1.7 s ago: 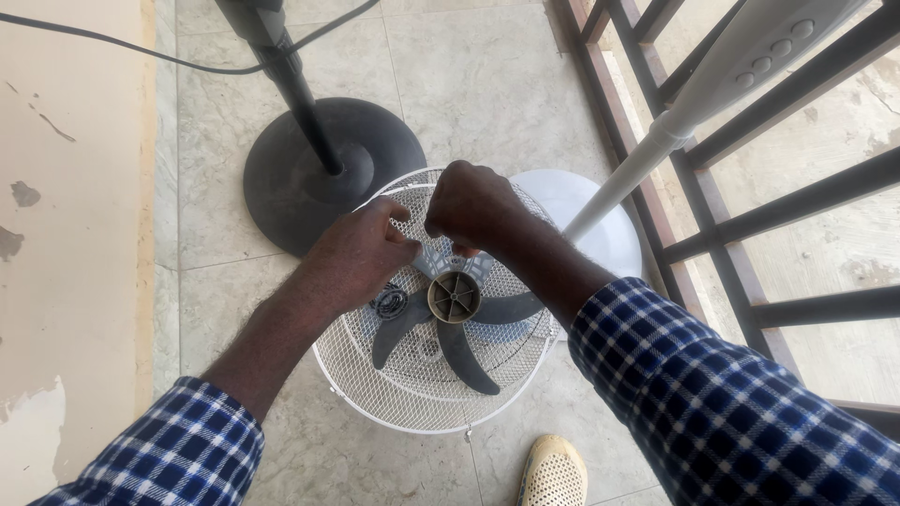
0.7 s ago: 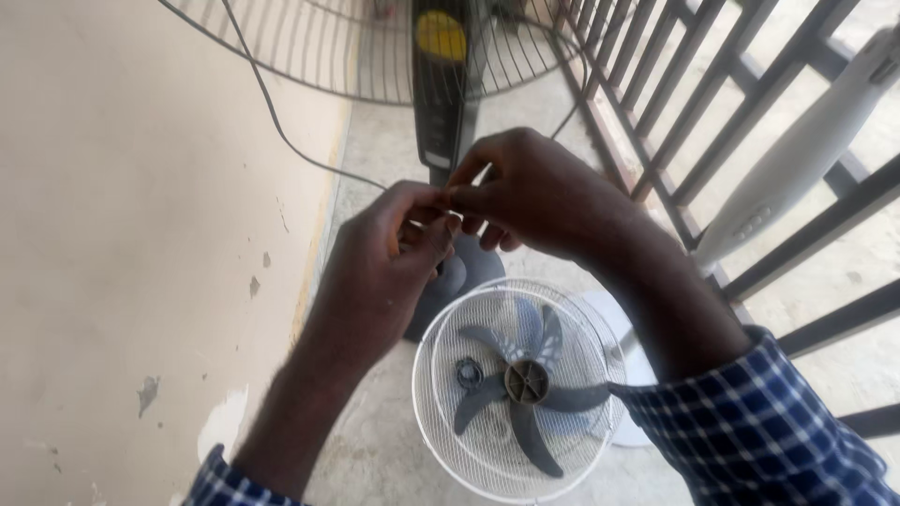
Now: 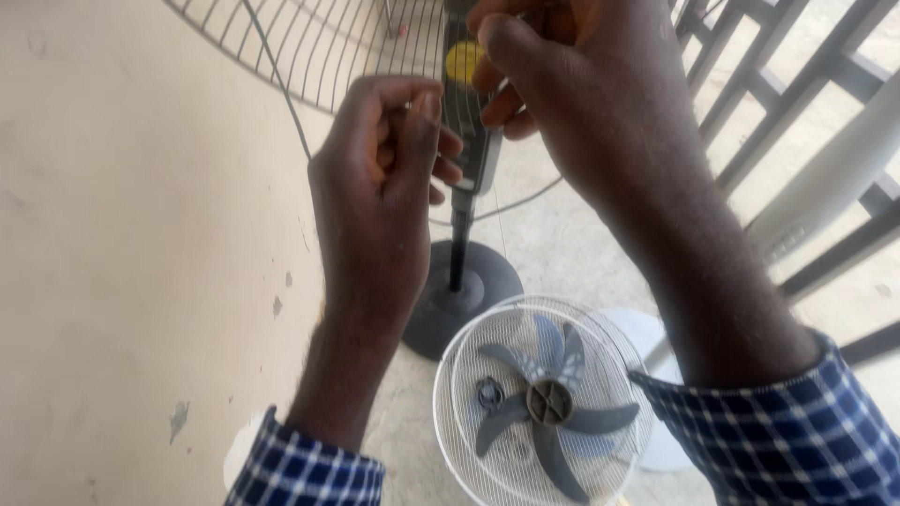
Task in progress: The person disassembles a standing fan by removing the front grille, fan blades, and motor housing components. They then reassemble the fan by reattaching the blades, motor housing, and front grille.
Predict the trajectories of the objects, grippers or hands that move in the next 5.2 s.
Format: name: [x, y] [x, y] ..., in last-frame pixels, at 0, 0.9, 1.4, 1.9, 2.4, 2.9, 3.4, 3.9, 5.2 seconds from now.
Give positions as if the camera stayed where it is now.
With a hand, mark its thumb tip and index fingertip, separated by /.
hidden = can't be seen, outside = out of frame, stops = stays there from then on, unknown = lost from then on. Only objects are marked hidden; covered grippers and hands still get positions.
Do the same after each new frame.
left hand: [432, 113]/[441, 105] outside outside outside outside outside outside outside outside
right hand: [506, 31]/[504, 19] outside outside outside outside outside outside outside outside

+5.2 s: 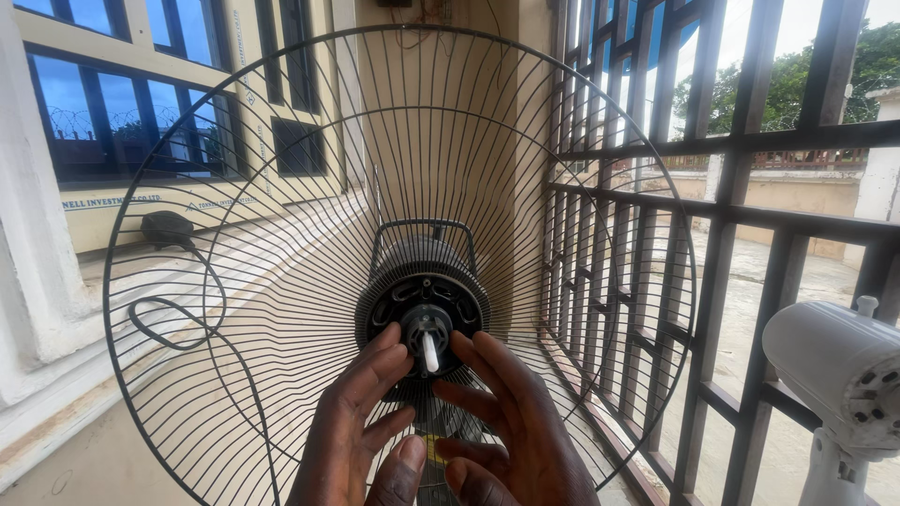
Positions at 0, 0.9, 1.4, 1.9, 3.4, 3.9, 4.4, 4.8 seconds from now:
black wire rear fan grille: [426, 327] [426, 327] [426, 327] [409, 319] [428, 382] [512, 475] outside outside
left hand: [413, 425]/[391, 356] [305, 421]/[284, 361] [267, 416]/[255, 352] [185, 429]/[177, 391] outside outside outside outside
right hand: [458, 441]/[489, 347] [559, 406]/[583, 321] [576, 402]/[590, 326] [677, 406]/[678, 369] [725, 492]/[687, 449] outside outside outside

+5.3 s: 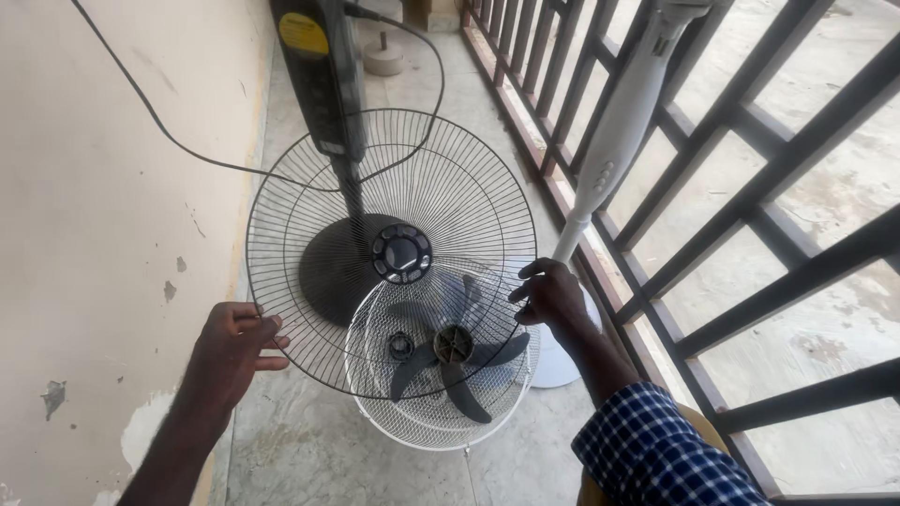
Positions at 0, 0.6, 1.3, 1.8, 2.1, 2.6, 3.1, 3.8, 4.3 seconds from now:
black wire rear fan grille: [401, 254] [420, 291] [437, 309] [431, 313] [429, 331] stops
left hand: [276, 315]/[264, 312] [318, 313]/[300, 309] [357, 337]/[341, 342] [391, 360]/[357, 349] [395, 354]/[364, 335] [381, 349]/[396, 332] [384, 295]/[353, 277] [358, 279]/[319, 260] [378, 263]/[348, 249]
right hand: [515, 300]/[518, 283] [531, 295]/[533, 306] [532, 294]/[534, 309] [502, 312]/[506, 313] [500, 311]/[504, 304] [500, 302]/[501, 298] [490, 282]/[490, 277] [486, 285]/[483, 274] [462, 290]/[460, 278]

